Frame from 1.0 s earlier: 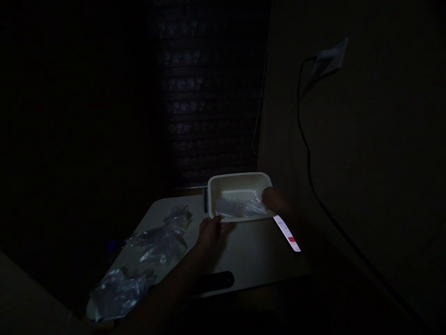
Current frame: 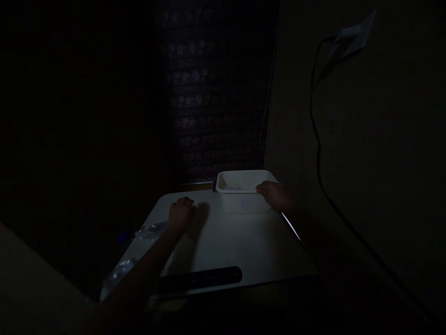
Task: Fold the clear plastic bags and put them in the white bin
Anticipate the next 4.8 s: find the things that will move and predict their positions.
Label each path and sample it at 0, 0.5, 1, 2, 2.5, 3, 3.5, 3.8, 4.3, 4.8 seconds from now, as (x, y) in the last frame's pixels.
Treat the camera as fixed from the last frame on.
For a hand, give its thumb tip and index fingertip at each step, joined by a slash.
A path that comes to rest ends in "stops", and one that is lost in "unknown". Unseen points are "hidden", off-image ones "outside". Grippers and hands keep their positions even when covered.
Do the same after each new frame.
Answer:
clear plastic bag: (183, 221) (180, 233) (182, 230) (223, 215) (225, 211) (238, 216) (230, 216) (228, 218) (242, 206) (244, 243)
left hand: (194, 207)/(194, 204) (189, 203)/(191, 205) (191, 204)/(192, 207) (209, 201)/(205, 199) (197, 197)/(200, 198) (225, 210)/(227, 211) (217, 207)/(218, 203) (214, 208)/(212, 209) (222, 223)/(222, 221) (228, 246)/(230, 248)
right hand: (258, 191)/(255, 193) (259, 186)/(256, 188) (255, 183)/(249, 180) (252, 203)/(253, 203) (245, 207)/(245, 199) (254, 202)/(251, 195) (246, 203)/(245, 197) (245, 202)/(247, 204) (265, 217)/(264, 218) (271, 236)/(262, 234)

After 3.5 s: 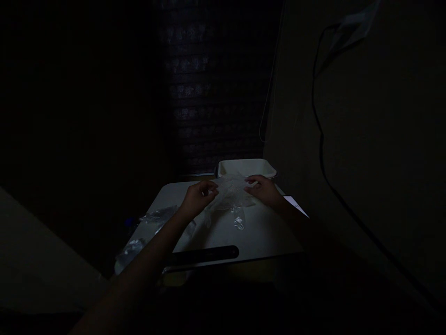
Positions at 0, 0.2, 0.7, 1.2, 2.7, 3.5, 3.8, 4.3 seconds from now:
clear plastic bag: (229, 199) (228, 201) (240, 190) (242, 224) (230, 226) (227, 221) (232, 232) (229, 231)
left hand: (217, 193)/(218, 189) (214, 193)/(212, 194) (222, 206)/(222, 204) (227, 227)/(229, 229) unknown
right hand: (244, 189)/(244, 184) (243, 189)/(245, 191) (261, 201)/(260, 203) (267, 220)/(258, 219) (242, 220)/(236, 211) (239, 210)/(234, 204) (240, 219)/(234, 210) (238, 221)/(233, 212)

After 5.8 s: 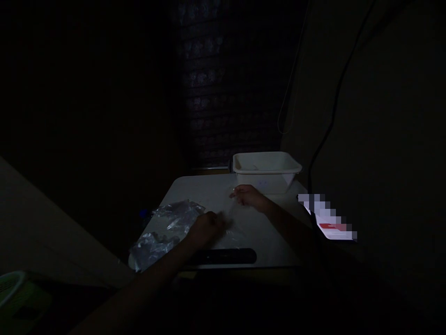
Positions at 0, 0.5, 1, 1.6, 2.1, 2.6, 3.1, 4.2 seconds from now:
clear plastic bag: (229, 221) (231, 219) (237, 218) (246, 229) (245, 234) (247, 233) (248, 230) (258, 222)
left hand: (222, 221)/(219, 224) (220, 233)/(217, 231) (222, 239)/(214, 234) (223, 255)/(229, 240) (228, 263)/(223, 232) (230, 269)/(224, 237) (234, 271)/(231, 237) (261, 260)/(262, 249)
right hand: (233, 192)/(233, 196) (238, 203)/(237, 200) (248, 194)/(245, 196) (246, 201)/(242, 200) (231, 220)/(226, 210) (233, 230)/(228, 215) (245, 215)/(240, 203) (280, 211)/(276, 201)

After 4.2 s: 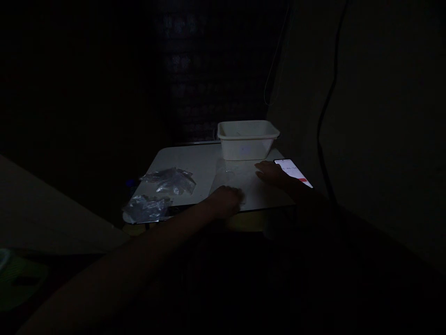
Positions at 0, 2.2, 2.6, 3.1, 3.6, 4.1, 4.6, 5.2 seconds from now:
left hand: (240, 208)/(241, 201) (238, 180)/(236, 171) (241, 183)/(244, 170) (245, 185)/(242, 176) (248, 188)/(243, 177) (247, 189)/(242, 177) (244, 188)/(240, 177) (237, 185)/(237, 176)

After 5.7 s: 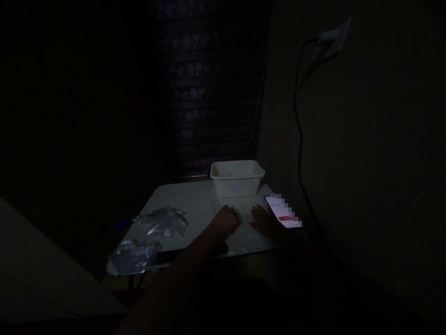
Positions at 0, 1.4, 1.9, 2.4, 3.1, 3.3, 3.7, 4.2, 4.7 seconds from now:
left hand: (239, 223)/(234, 225) (229, 217)/(229, 213) (242, 233)/(238, 218) (239, 233)/(234, 217) (220, 272)/(230, 229) (217, 275)/(225, 237) (224, 261)/(232, 240) (231, 248)/(235, 240) (227, 213)/(229, 221)

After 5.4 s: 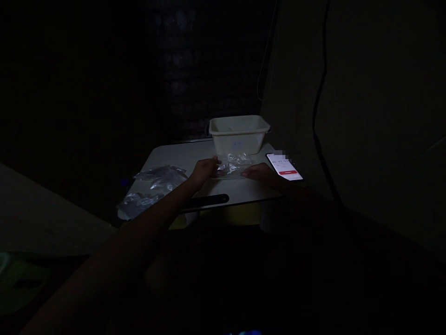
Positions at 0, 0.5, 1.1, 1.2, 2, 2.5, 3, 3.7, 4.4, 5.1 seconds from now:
clear plastic bag: (234, 165) (233, 168) (235, 174) (234, 173) (232, 180) stops
left hand: (218, 156)/(221, 164) (223, 177)/(220, 179) (225, 178)/(220, 181) (226, 182)/(221, 181) (218, 186)/(218, 174) (218, 178)/(219, 173) (226, 194)/(221, 180) (219, 181)/(220, 175) (226, 194)/(221, 178) (220, 180)/(217, 172)
right hand: (243, 174)/(242, 176) (245, 170)/(243, 172) (249, 174)/(250, 177) (250, 173)/(250, 177) (247, 178)/(246, 168) (246, 181)/(244, 170) (246, 180)/(244, 170) (248, 177)/(244, 170) (217, 190)/(214, 178) (246, 177)/(242, 173)

